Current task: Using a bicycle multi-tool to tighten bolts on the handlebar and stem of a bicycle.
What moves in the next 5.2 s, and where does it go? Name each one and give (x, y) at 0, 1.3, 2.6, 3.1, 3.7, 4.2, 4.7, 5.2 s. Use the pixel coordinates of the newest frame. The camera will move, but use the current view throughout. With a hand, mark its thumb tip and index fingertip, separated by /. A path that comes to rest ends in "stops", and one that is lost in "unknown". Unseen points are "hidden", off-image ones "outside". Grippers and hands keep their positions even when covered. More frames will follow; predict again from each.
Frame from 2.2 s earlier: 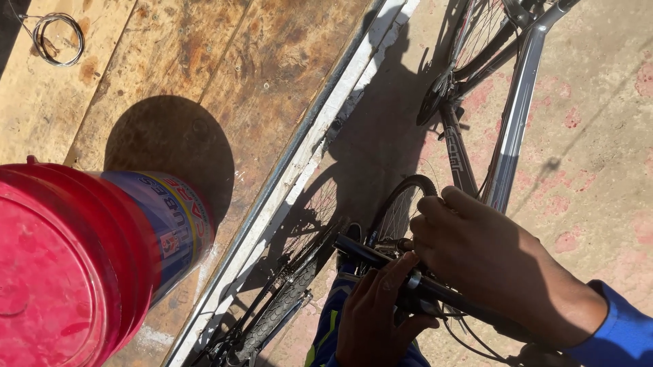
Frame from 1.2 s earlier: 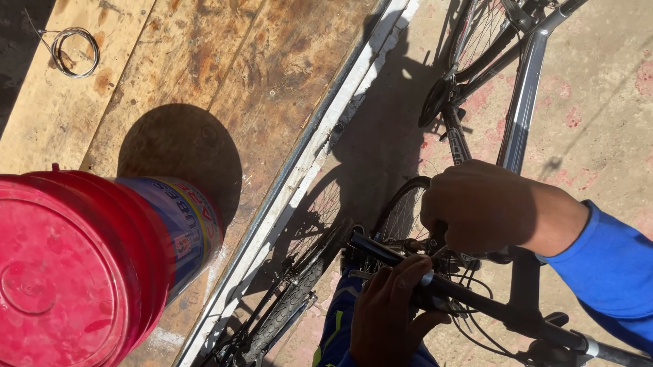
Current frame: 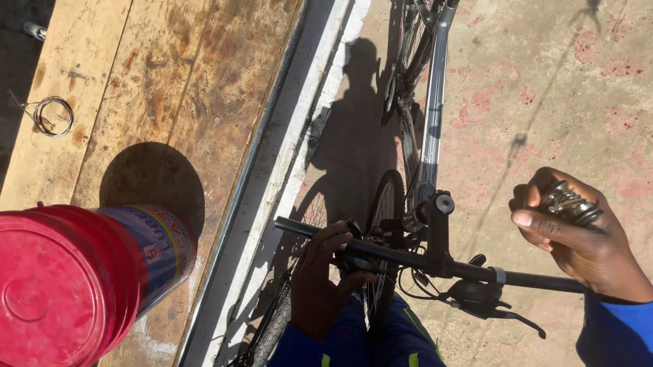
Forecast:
folding bicycle multi-tool: (567, 204) (570, 229) (567, 224) (567, 227) (579, 225) (526, 229) (517, 234) (516, 234)
gray bicycle with black handlebar: (426, 183) (417, 165) (417, 168) stops
left hand: (373, 274)/(349, 237) (471, 312)/(452, 266) (496, 295)/(486, 260) (518, 305)/(498, 253) (502, 306)/(499, 233) (504, 306)/(502, 236) (503, 307)/(489, 234) (502, 307)/(488, 235)
right hand: (519, 223)/(534, 217) (547, 226)/(550, 237) (546, 224)/(548, 232) (546, 224)/(548, 229) (550, 228)/(579, 213) (522, 239)/(507, 229) (535, 233)/(498, 233) (526, 232)/(525, 246)

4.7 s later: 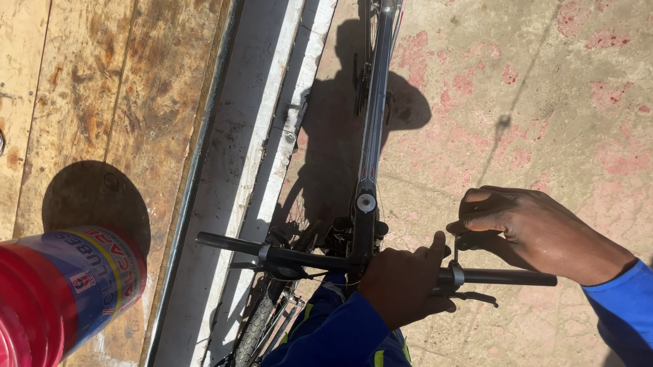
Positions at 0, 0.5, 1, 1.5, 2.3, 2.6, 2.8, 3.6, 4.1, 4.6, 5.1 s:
folding bicycle multi-tool: (469, 232) (465, 234) (471, 251) (469, 245) (461, 221) (465, 227) (469, 225) (483, 234) (461, 233) (466, 234) (467, 238)
left hand: (455, 308)/(444, 233) (456, 309)/(443, 234) (458, 310)/(447, 234) (456, 310)/(446, 241) (456, 310)/(449, 248) (459, 310)/(451, 242) (457, 310)/(454, 242) (458, 312)/(449, 244) (462, 312)/(451, 251) (463, 310)/(456, 250) (461, 308)/(445, 257)
right hand: (487, 231)/(451, 232) (475, 231)/(475, 247) (472, 269)/(469, 267) (467, 271)/(468, 251) (452, 231)/(443, 217) (454, 244)/(454, 235) (451, 244)/(463, 237) (484, 263)/(445, 229) (432, 213)/(480, 214) (423, 195)/(459, 215) (432, 226)/(453, 232)

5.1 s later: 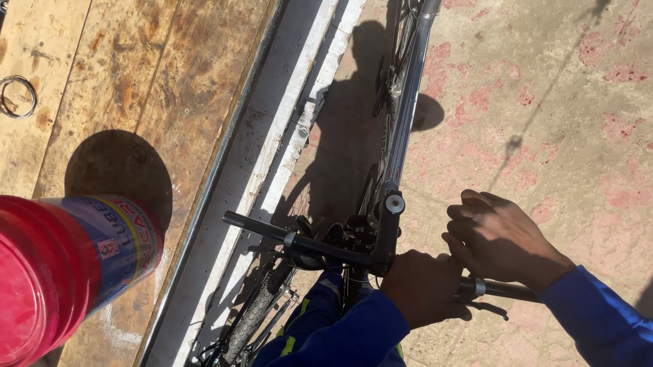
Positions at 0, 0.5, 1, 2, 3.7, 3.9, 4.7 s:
folding bicycle multi-tool: (483, 253) (485, 257) (508, 258) (548, 260) (560, 358) (409, 366) (388, 334)
gray bicycle with black handlebar: (393, 173) (392, 176) (391, 174) (378, 186) (397, 192) (398, 189) (394, 198)
left hand: (468, 321)/(457, 269) (472, 320)/(460, 248) (471, 322)/(457, 250) (253, 197)/(248, 201) (247, 204)/(250, 222) (276, 201)/(275, 202) (277, 210)/(279, 204)
right hand: (449, 238)/(467, 246) (458, 260)/(477, 255) (479, 240)/(503, 269) (515, 244)/(531, 266) outside/(547, 348) outside/(402, 361) (375, 325)/(386, 321)

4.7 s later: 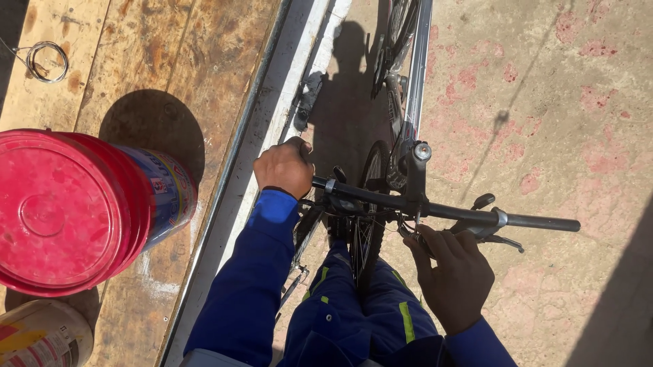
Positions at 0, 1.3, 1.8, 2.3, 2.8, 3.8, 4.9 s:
folding bicycle multi-tool: (419, 240) (416, 229) (421, 228) (427, 231) (436, 231) (419, 247) (420, 237)
left hand: (302, 156)/(302, 153) (307, 147)/(301, 154) (309, 148)/(304, 156) (311, 145)/(306, 154) (315, 145)/(308, 155) (310, 158)/(304, 160) (310, 145)/(306, 154)
right hand: (408, 233)/(417, 229) (394, 226)/(425, 234) (396, 228)/(427, 238) (409, 240)/(430, 234) (413, 220)/(433, 244) (407, 238)/(420, 257) (406, 227)/(411, 231)

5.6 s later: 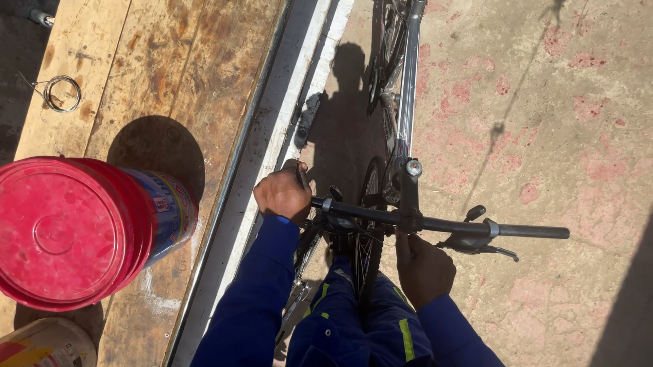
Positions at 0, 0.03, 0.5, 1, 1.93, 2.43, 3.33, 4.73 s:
folding bicycle multi-tool: (410, 245) (411, 245) (412, 244) (407, 248) (408, 241) (450, 259) (535, 247) (495, 236)
gray bicycle with black handlebar: (403, 151) (403, 153) (402, 150) (402, 150) (397, 150) (397, 150) (412, 158) (417, 126)
right hand: (399, 233)/(411, 266) (400, 233)/(406, 265) (394, 231)/(399, 266) (394, 235)/(400, 262) (399, 235)/(406, 263) (426, 241)/(434, 262) (511, 247)/(520, 235) (475, 233)/(482, 219)

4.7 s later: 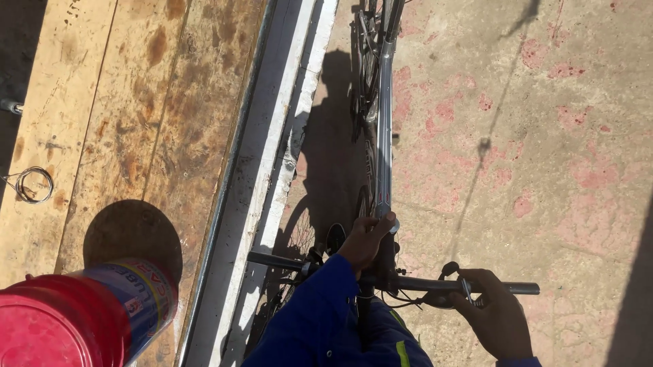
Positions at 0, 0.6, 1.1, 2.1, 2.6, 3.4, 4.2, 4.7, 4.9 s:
folding bicycle multi-tool: (472, 297) (464, 284) (484, 270) (453, 249) (459, 250) (453, 234) (368, 212) (362, 211) (360, 211)
gray bicycle with black handlebar: (384, 194) (364, 183) (369, 176) (395, 178) (395, 180) (398, 174) stops
left hand: (391, 212)/(382, 222) (379, 214)/(381, 211) (392, 207)/(394, 201) (419, 204)/(413, 201) (406, 200)/(410, 208) (400, 187)/(391, 199) (387, 182)/(389, 201) stops
right hand: (453, 294)/(459, 277) (443, 283)/(449, 262) (458, 270)/(475, 252) (433, 232)/(426, 229) (449, 242)/(446, 240) (446, 246)/(451, 214) (431, 222)/(430, 218) (411, 222)/(409, 216) (411, 223)/(408, 216)

